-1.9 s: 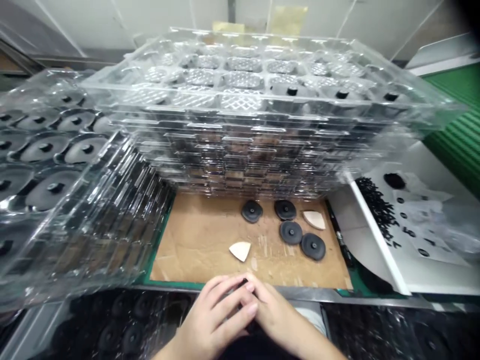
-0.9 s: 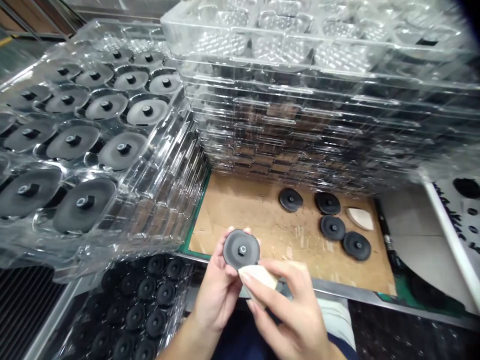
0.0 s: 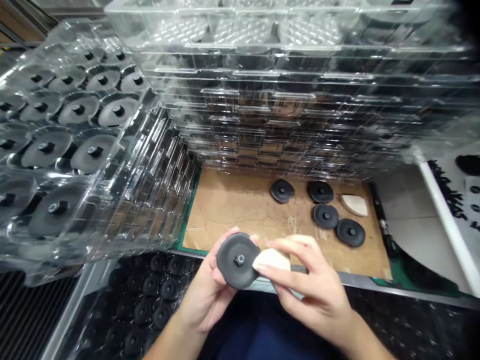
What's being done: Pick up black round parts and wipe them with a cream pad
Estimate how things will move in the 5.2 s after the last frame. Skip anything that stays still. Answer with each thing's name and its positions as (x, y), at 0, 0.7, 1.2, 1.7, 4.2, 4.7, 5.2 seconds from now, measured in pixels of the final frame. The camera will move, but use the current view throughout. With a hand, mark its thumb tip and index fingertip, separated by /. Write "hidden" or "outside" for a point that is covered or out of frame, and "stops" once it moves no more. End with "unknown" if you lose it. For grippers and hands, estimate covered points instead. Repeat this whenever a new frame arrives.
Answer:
black round plastic part: (239, 260) (250, 256) (252, 260) (255, 250) hidden (278, 288) (273, 292)
cream wedge-shaped pad: (272, 262) (280, 249) (280, 289) (300, 223) (260, 258) (304, 240) (257, 265)
left hand: (223, 271)/(235, 232) (237, 275)/(238, 229) (261, 286)/(237, 231) (264, 273)/(241, 226) unknown
right hand: (277, 259)/(255, 258) (281, 270)/(263, 265) (287, 283)/(268, 275) (297, 242)/(285, 223) (293, 259)/(264, 266) (301, 242)/(289, 232) (290, 275)/(259, 275)

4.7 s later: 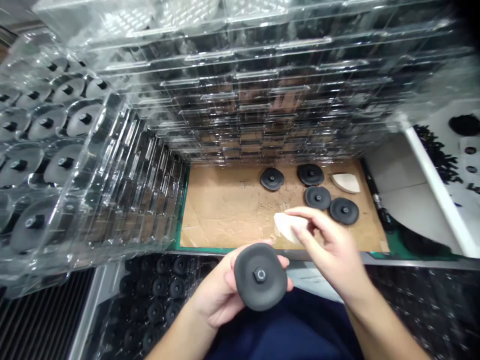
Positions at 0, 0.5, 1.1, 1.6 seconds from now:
black round plastic part: (260, 276) (255, 281) (251, 253) (243, 261)
cream wedge-shaped pad: (290, 226) (228, 256) (295, 238) (240, 285)
left hand: (264, 274)/(275, 244) (257, 276)/(261, 243) (245, 276)/(248, 224) (246, 271)/(249, 230)
right hand: (287, 229)/(276, 220) (264, 262)/(234, 266) (291, 243)/(278, 225) (252, 286)/(228, 285)

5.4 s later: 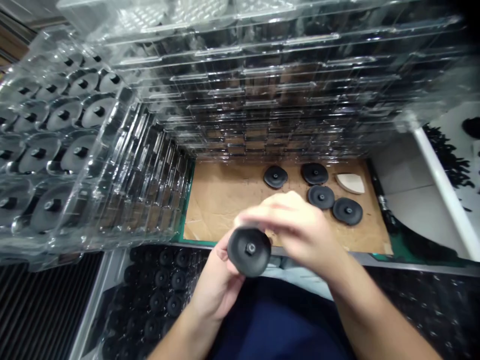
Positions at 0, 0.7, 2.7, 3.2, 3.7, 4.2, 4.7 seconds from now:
black round plastic part: (250, 250) (240, 241) hidden (240, 249) (233, 241) (231, 261) (221, 288)
cream wedge-shaped pad: (241, 220) (241, 261) (220, 258) (273, 223) (222, 274) (242, 258) (239, 241)
left hand: (249, 251)/(248, 223) (248, 243)/(246, 219) (260, 259)/(262, 238) (228, 259)/(238, 220) (233, 257)/(239, 224) (228, 279)/(235, 234) (221, 275)/(239, 246)
right hand: (260, 225)/(239, 230) (234, 254)/(218, 254) (263, 248)/(234, 255) (273, 222)/(262, 220) (234, 273)/(215, 263) (259, 260)/(241, 251) (215, 264)/(192, 270)

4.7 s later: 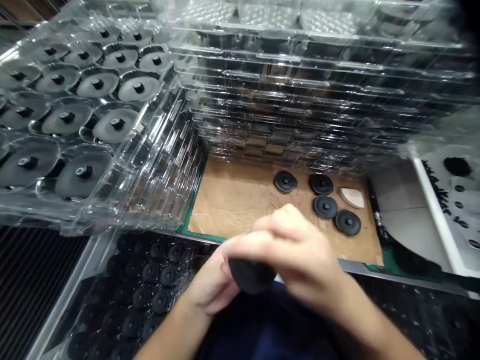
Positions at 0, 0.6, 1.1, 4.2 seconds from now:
black round plastic part: (252, 273) (230, 244) (260, 269) hidden
cream wedge-shaped pad: (267, 232) (256, 223) (261, 225) (263, 216)
left hand: (256, 260)/(265, 237) (214, 248)/(223, 203) (270, 295)/(246, 221) (253, 223)/(266, 220)
right hand: (260, 245)/(232, 251) (275, 220)/(264, 219) (274, 278)/(271, 274) (371, 195)/(342, 190)

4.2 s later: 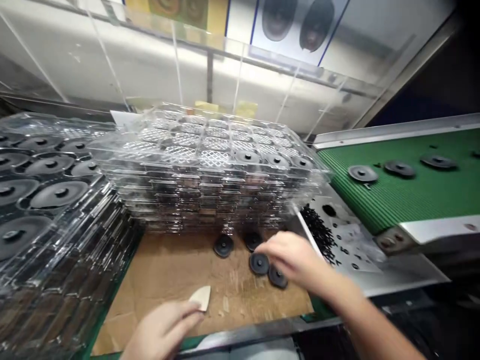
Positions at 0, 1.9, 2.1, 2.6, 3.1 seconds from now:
cream wedge-shaped pad: (201, 297) (204, 300) (200, 302) (200, 302) (196, 305)
black round plastic part: (362, 174) (310, 232) (238, 340) outside (122, 349)
left hand: (185, 313)/(202, 302) (197, 306)/(207, 299) (220, 317)/(247, 306) outside/(189, 327) (121, 348)/(152, 321)
right hand: (273, 255)/(256, 254) (318, 226)/(313, 222) (256, 309)/(245, 314) (193, 320)/(180, 330) (199, 309)/(200, 293)

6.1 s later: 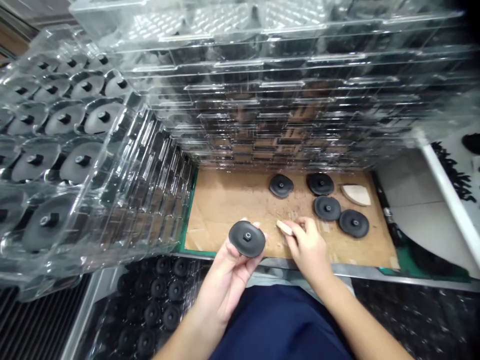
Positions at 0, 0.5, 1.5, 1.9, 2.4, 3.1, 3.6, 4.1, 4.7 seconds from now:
cream wedge-shaped pad: (285, 228) (271, 233) (317, 276) (301, 299) (283, 235) (259, 273) (261, 277) (265, 275) (321, 261)
black round plastic part: (247, 238) (249, 248) (288, 266) (277, 256) (247, 236) (242, 243) (245, 248) (253, 249) (257, 254)
left hand: (234, 240)/(241, 218) (242, 260)/(248, 227) (286, 300)/(270, 232) (281, 271)/(265, 230) (239, 238)/(236, 215) (250, 254)/(232, 224) (255, 264)/(234, 226) (261, 267)/(240, 226) (268, 274)/(245, 226)
right hand: (286, 231)/(280, 224) (268, 241)/(257, 223) (324, 289)/(299, 272) (313, 293)/(286, 281) (281, 244)/(280, 228) (264, 266)/(248, 261) (268, 267)/(254, 262) (279, 280)/(262, 266) (320, 257)/(309, 248)

